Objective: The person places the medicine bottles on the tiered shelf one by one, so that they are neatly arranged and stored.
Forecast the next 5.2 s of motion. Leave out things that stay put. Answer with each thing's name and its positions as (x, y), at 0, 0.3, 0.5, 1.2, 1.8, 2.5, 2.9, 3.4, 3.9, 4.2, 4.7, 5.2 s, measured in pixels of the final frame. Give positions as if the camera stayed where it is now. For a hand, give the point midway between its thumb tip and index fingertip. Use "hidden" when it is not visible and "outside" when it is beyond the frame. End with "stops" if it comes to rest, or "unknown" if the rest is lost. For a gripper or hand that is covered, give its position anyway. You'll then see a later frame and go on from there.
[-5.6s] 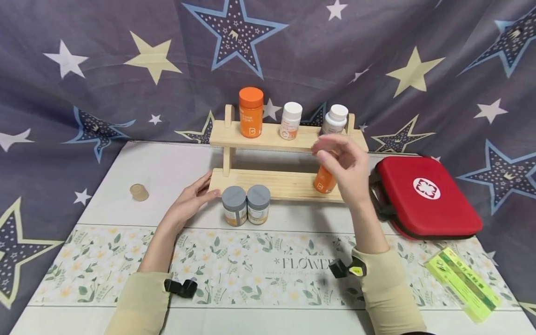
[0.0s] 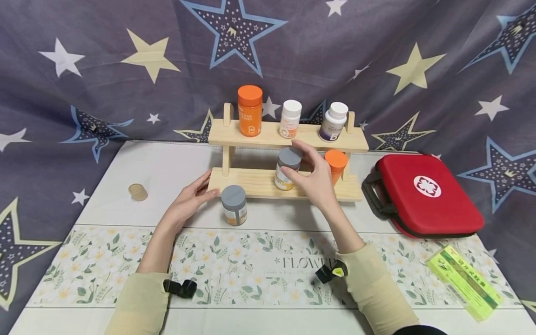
gray-capped medicine bottle: (234, 205) (234, 205) (234, 205) (234, 205) (234, 205) (234, 205) (234, 206) (234, 202) (237, 190) (241, 178) (243, 170) (244, 168)
right hand: (282, 154) (286, 149) (287, 146) (234, 171) (222, 195) (223, 197) (223, 198) (224, 192) (227, 180) (230, 166) (235, 157) (237, 154)

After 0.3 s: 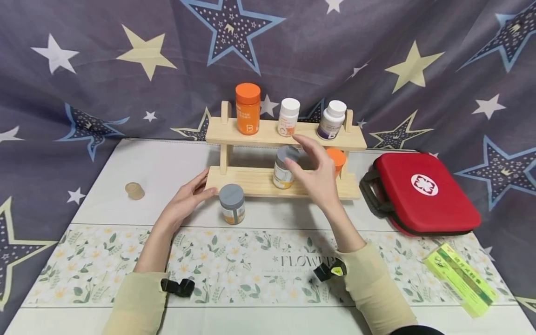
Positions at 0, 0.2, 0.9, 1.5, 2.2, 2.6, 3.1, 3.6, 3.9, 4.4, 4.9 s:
gray-capped medicine bottle: (232, 204) (232, 204) (232, 204) (232, 204) (232, 204) (232, 205) (232, 201) (235, 189) (238, 177) (241, 169) (242, 167)
right hand: (284, 148) (285, 145) (232, 170) (220, 194) (221, 196) (221, 197) (222, 190) (225, 179) (227, 165) (233, 155) (235, 152)

